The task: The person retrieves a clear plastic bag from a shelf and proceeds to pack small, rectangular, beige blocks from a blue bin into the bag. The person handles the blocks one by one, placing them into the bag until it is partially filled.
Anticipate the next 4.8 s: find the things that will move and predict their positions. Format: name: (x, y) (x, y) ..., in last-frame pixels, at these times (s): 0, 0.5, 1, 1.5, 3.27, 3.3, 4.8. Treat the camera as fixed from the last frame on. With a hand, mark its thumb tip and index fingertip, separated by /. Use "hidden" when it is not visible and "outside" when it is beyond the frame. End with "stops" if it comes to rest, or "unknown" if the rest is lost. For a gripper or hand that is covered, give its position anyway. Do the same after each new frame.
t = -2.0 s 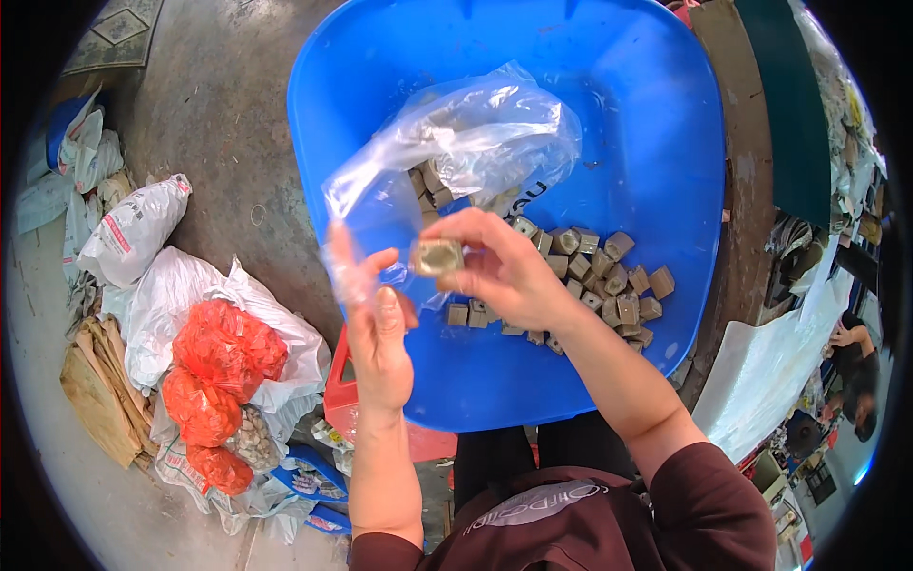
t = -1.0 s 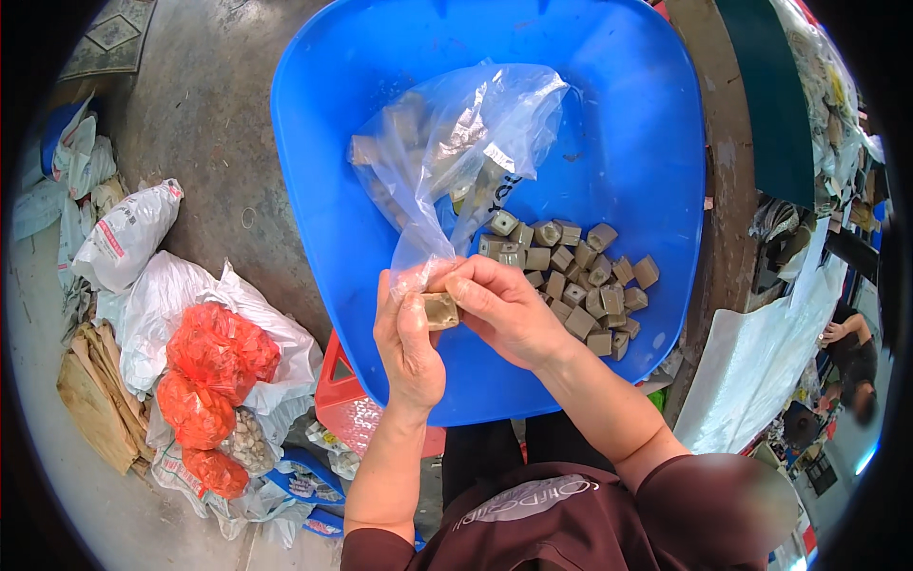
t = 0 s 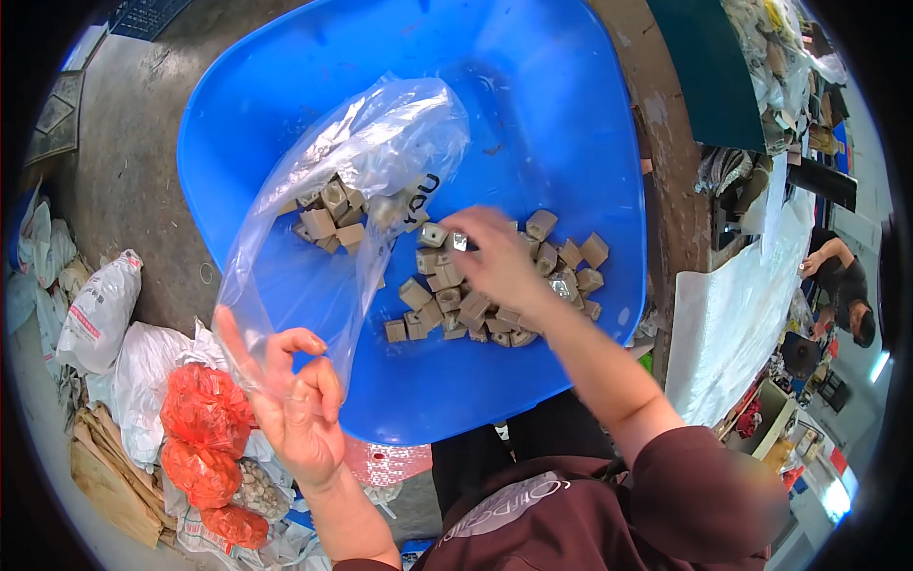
clear plastic bag: (342, 214) (352, 216) (347, 217) (342, 223) (370, 209) stops
small bunch of beige blocks: hidden hidden (434, 234) (454, 210) hidden hidden hidden
left hand: (301, 382)/(225, 311) (322, 372)/(238, 302) (336, 373)/(237, 301) (338, 375)/(239, 303) (347, 377)/(239, 281) (347, 377)/(239, 282) (362, 372)/(260, 289)
right hand: (460, 256)/(437, 229) (486, 230)/(480, 185) (472, 252)/(431, 248) (459, 232)/(451, 182) (512, 236)/(525, 217) (514, 227)/(528, 211) (469, 226)/(467, 184)

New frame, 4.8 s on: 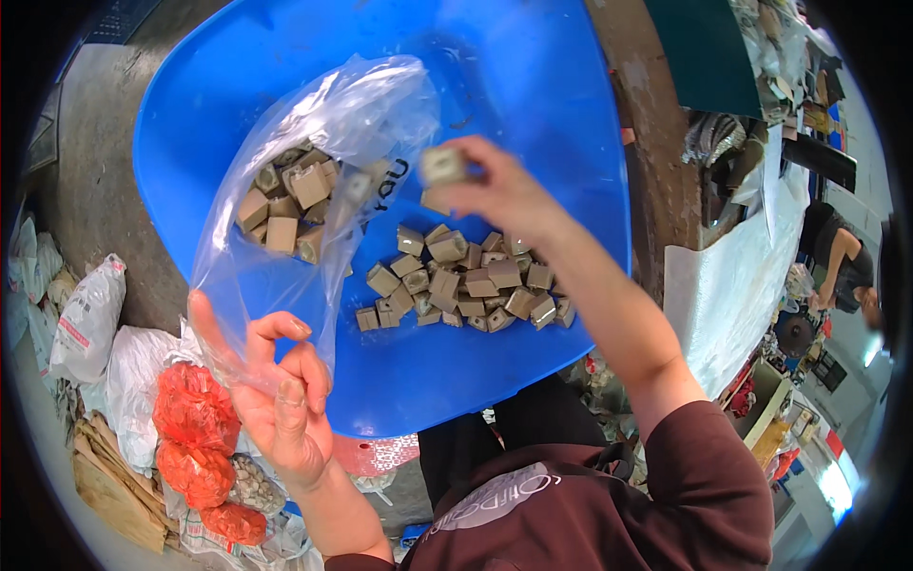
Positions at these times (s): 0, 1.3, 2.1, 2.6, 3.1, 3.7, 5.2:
clear plastic bag: (307, 200) (312, 196) (317, 200) (319, 203) (313, 203) (306, 203) (297, 219)
small bunch of beige blocks: hidden (479, 220) (418, 192) hidden hidden hidden hidden
small bunch of beige blocks: hidden hidden hidden (446, 241) (380, 203) hidden hidden
right hand: (432, 205)/(431, 161) (528, 233)/(477, 208) (433, 226)/(413, 161) (448, 260)/(439, 227) (400, 200)/(392, 184) (479, 203)/(480, 164) (427, 229)/(419, 203)

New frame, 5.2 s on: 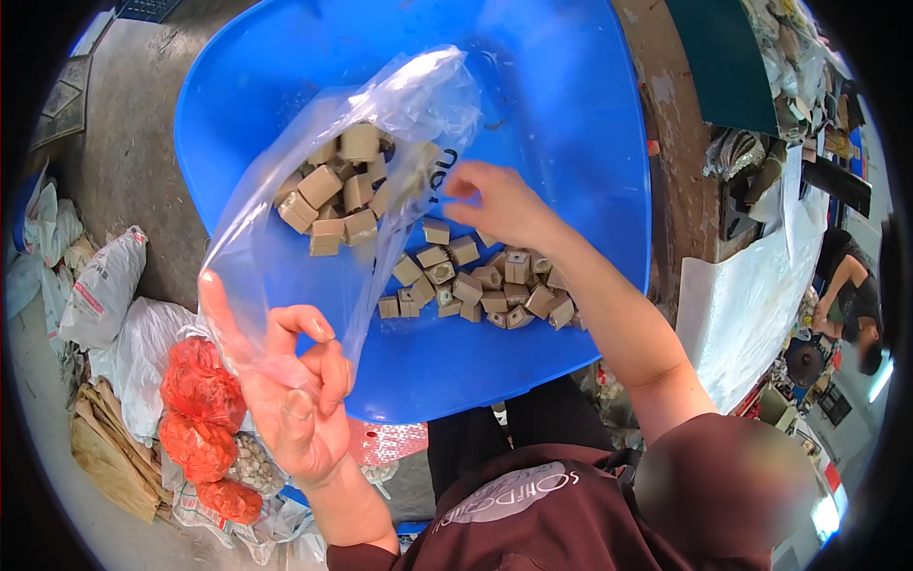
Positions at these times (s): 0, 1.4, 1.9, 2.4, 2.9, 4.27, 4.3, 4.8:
left hand: (309, 389)/(221, 275) (354, 378)/(258, 279) (356, 378)/(267, 282) (357, 378)/(272, 283) (338, 385)/(250, 281) (340, 369)/(250, 272) (343, 368)/(254, 272) (349, 374)/(268, 279)
right hand: (453, 223)/(446, 199) (439, 264)/(433, 251) (467, 267)/(451, 261) (470, 220)/(465, 211) (420, 271)/(411, 249) (442, 263)/(444, 236) (443, 254)/(446, 228) (364, 212)/(348, 186)

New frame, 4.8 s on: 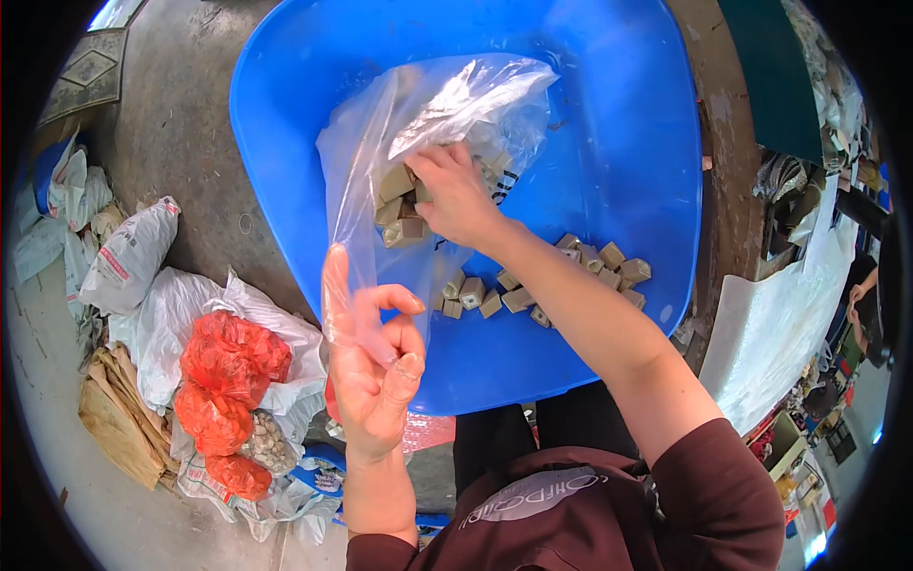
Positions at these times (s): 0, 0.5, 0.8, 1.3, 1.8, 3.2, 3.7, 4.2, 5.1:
clear plastic bag: (414, 164) (419, 153) (415, 147) (410, 151) (409, 150) (413, 150) (418, 178) (418, 192) (409, 207)
beige block: hidden (442, 262) (439, 318) (435, 332) (432, 319) (442, 277) hidden hidden hidden
left hand: (423, 358)/(332, 252) (394, 310)/(342, 236) (382, 283)/(427, 266) (376, 292)/(417, 293) (371, 291)/(413, 288) (359, 284)/(361, 238) (357, 322)/(321, 251) (356, 339)/(306, 246) (353, 340)/(308, 254)
right hand: (424, 197)/(410, 168) (461, 288)/(444, 231) (478, 361)/(430, 281) (463, 295)/(433, 299) (453, 287)/(415, 281) (456, 297)/(443, 231) (490, 271)/(480, 240) (469, 301)/(437, 279) (489, 280)/(490, 248)

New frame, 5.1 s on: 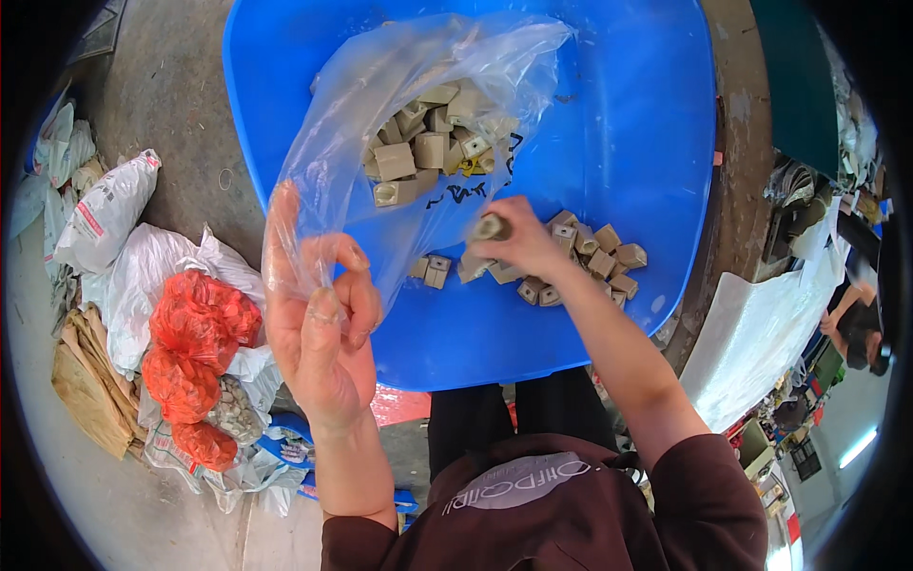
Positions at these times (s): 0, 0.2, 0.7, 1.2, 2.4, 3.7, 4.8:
clear plastic bag: (411, 143) (409, 143) (402, 141) (410, 144) (419, 144) (460, 133) (463, 135)
beige block: (489, 230) (543, 201) hidden hidden hidden hidden hidden
left hand: (329, 295)/(284, 194) (333, 291)/(289, 187) (311, 291)/(266, 176) (314, 290)/(261, 185) (328, 309)/(269, 198) (369, 313)/(304, 207) (381, 315)/(311, 207)
right hand: (478, 249)/(481, 216) (522, 213)/(517, 179) (469, 244)/(458, 216) (415, 247)/(405, 226) (425, 287)/(401, 282) (621, 252)/(614, 235) (577, 203)/(590, 150)

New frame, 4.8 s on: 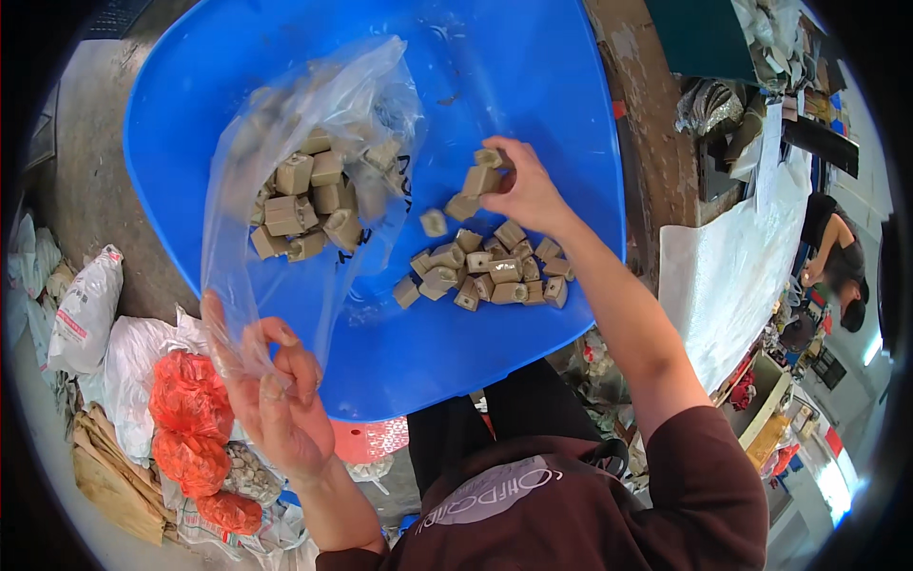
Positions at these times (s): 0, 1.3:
right hand: (483, 202)/(485, 145) (412, 237)/(416, 200)

